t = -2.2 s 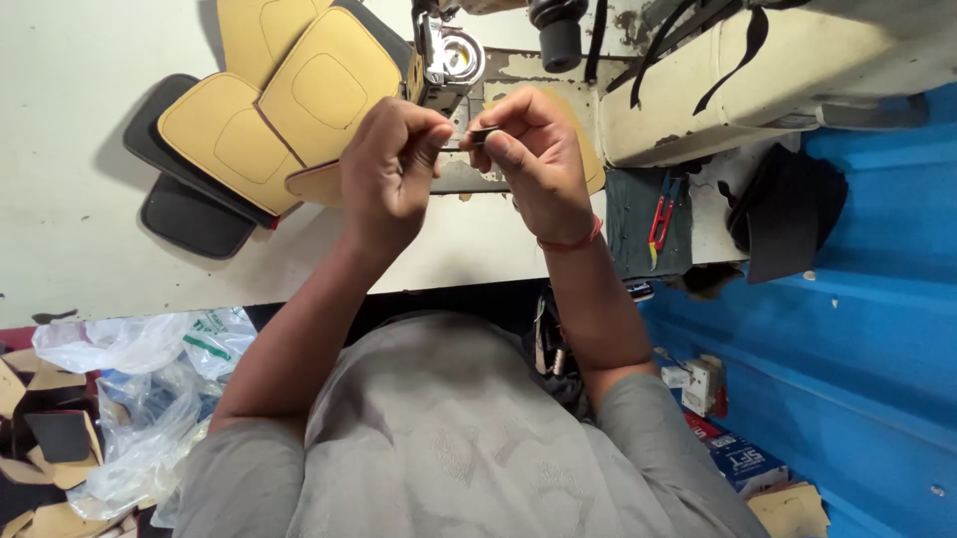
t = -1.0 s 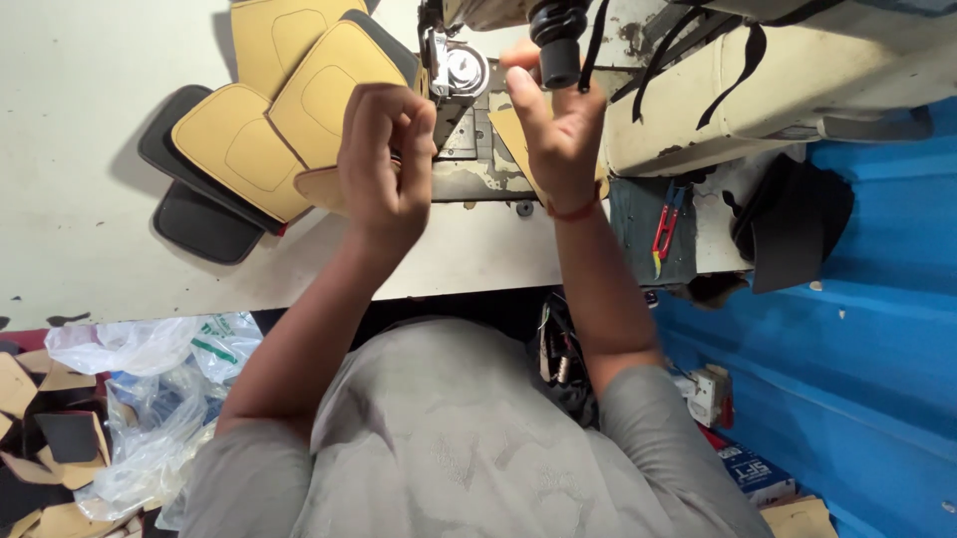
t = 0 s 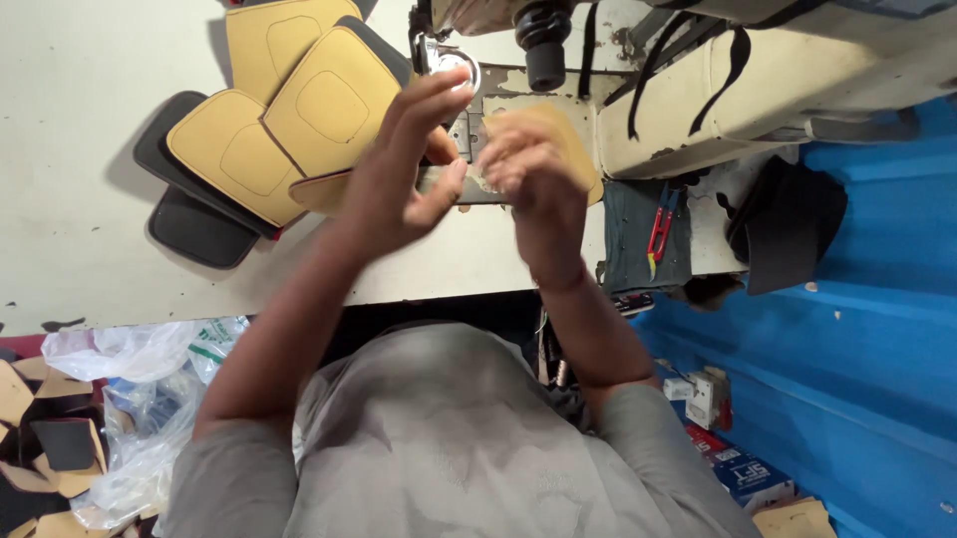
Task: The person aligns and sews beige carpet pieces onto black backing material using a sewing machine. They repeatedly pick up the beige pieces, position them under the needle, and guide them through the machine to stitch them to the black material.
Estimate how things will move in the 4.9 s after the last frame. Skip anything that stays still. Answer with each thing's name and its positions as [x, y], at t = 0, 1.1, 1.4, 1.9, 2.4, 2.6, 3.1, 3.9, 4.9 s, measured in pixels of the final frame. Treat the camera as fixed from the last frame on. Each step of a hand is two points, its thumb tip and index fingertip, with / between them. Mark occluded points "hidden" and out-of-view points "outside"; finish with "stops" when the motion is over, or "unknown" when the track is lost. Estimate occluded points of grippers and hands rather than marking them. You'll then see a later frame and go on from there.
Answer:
left hand: [464, 162]/[472, 99] [470, 179]/[439, 185] [482, 145]/[477, 78] [504, 224]/[519, 184] [574, 279]/[591, 259] [626, 275]/[647, 260] [649, 271]/[665, 241] [641, 252]/[662, 221] [634, 242]/[652, 213]
right hand: [507, 177]/[502, 184] [492, 309]/[506, 300] [528, 257]/[534, 230] [688, 191]/[702, 177] [756, 131]/[759, 118] [738, 136]/[743, 129] [738, 105]/[771, 90] [749, 108]/[789, 87] outside

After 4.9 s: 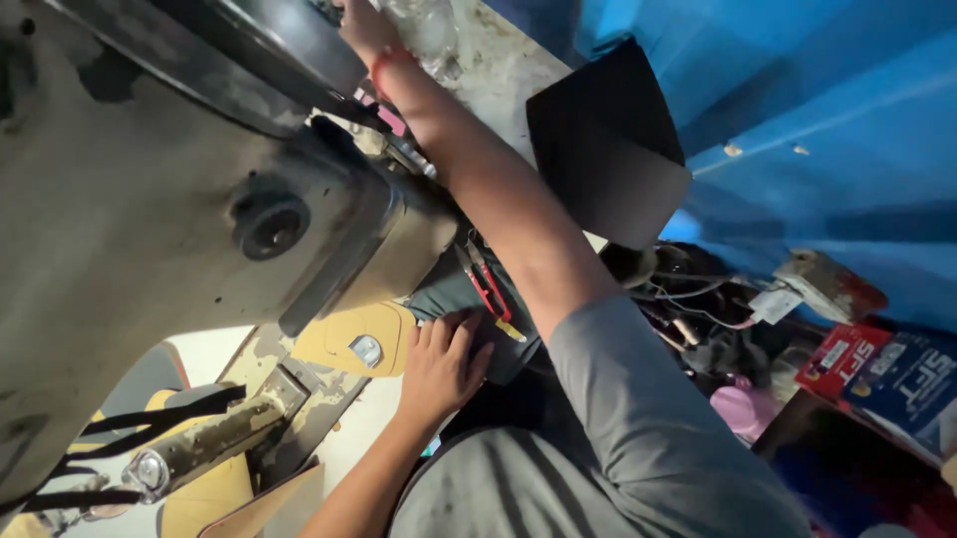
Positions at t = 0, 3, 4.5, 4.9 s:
left hand: [488, 347]/[475, 310] [475, 333]/[463, 297] [508, 460]/[526, 446] [452, 367]/[466, 353]
right hand: [319, 23]/outside outside/[286, 6] [547, 293]/[519, 285] [507, 404]/[493, 382]

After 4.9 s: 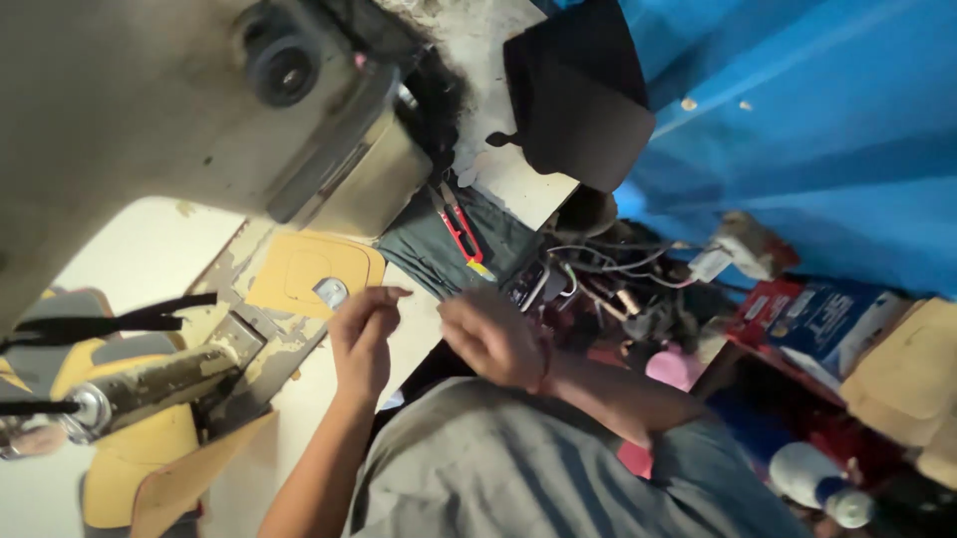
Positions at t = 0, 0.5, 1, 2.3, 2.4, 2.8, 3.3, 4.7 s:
left hand: [393, 305]/[406, 295] [448, 403]/[466, 388] [448, 358]/[459, 342] [444, 387]/[458, 377] [440, 382]/[452, 375] [436, 375]/[448, 366] [414, 411]/[423, 402] [386, 440]/[405, 448]
right hand: [444, 338]/[432, 316] [509, 24]/[503, 10] [527, 23]/[498, 8] [511, 15]/outside [510, 0]/outside outside [509, 83]/[487, 34] [443, 374]/[485, 372]

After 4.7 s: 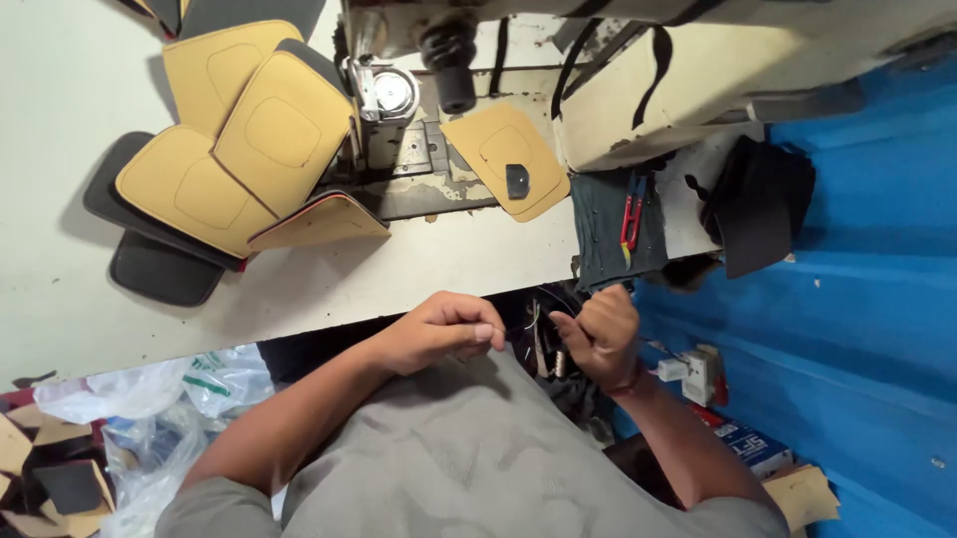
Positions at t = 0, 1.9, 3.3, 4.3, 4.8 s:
small metal bobbin cover plate: [517, 181] [517, 181] [514, 170] [410, 86] [416, 87]
left hand: [490, 334]/[495, 351] [369, 148]/[359, 139] [224, 202]/[196, 179] [333, 232]/[306, 200] [334, 232]/[306, 199]

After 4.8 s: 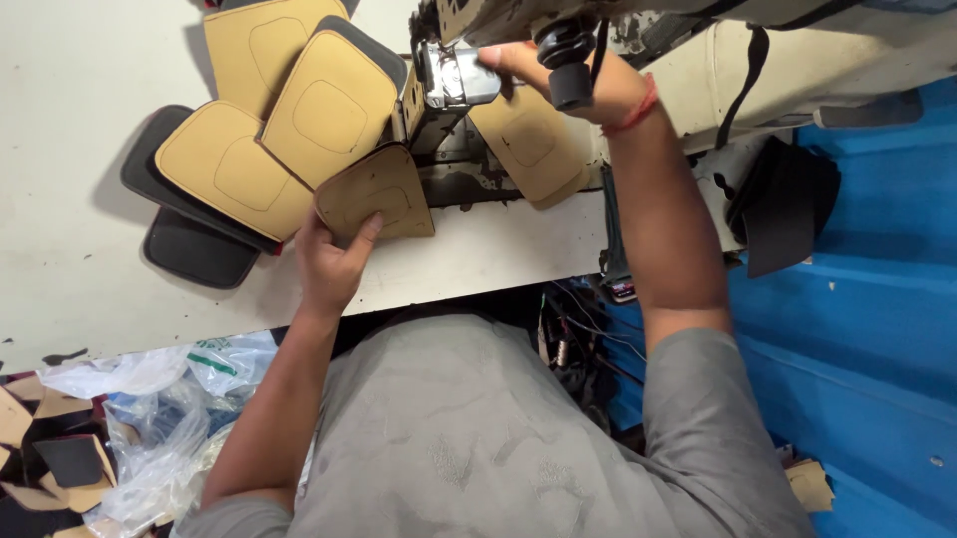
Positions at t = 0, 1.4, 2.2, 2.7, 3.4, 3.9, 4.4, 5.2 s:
beige carpet piece with black backing: [375, 196] [360, 143] [373, 142] [353, 110] [372, 139] [363, 130] [353, 60] [344, 8]
gray sewing machine reverse lever: [869, 112] [869, 112] [869, 112] [848, 130] [891, 114] [891, 114] [891, 114] [835, 126]
left hand: [377, 219]/[350, 183] [346, 119]/[315, 67] [368, 130]/[340, 93] [351, 95]/[334, 35] [361, 152]/[322, 98] [369, 175]/[319, 112] [357, 102]/[297, 36] [337, 15]/outside
right hand: [499, 50]/[517, 82] [446, 87]/[448, 76] [474, 65]/[474, 50] [780, 136]/[832, 116] [463, 221]/[450, 208] [445, 228]/[433, 242] [444, 157]/[432, 182] [771, 133]/[832, 112]

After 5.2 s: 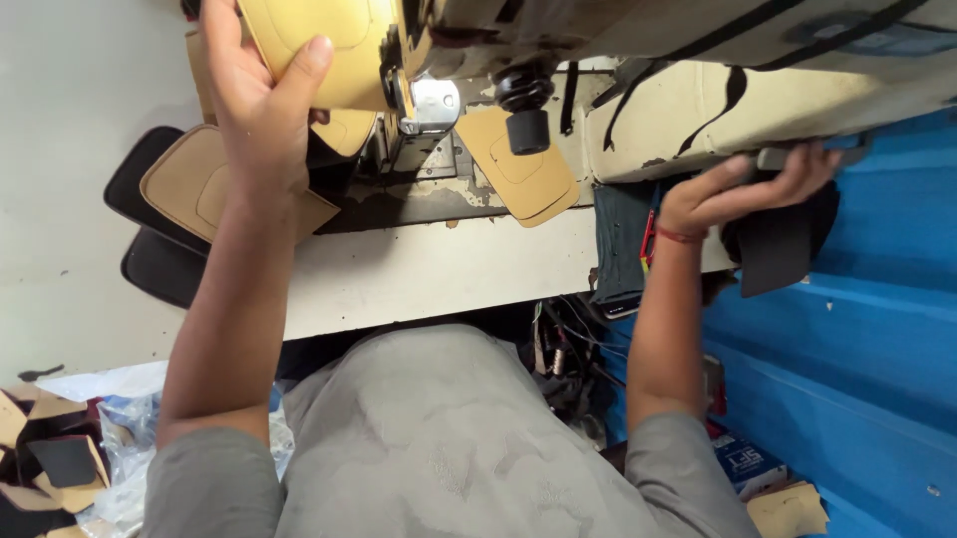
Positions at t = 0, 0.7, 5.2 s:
left hand: [319, 49]/outside [428, 252]/[416, 219] [579, 276]/[615, 250]
right hand: [751, 157]/[811, 138] [528, 355]/[545, 340] [534, 335]/[532, 337]

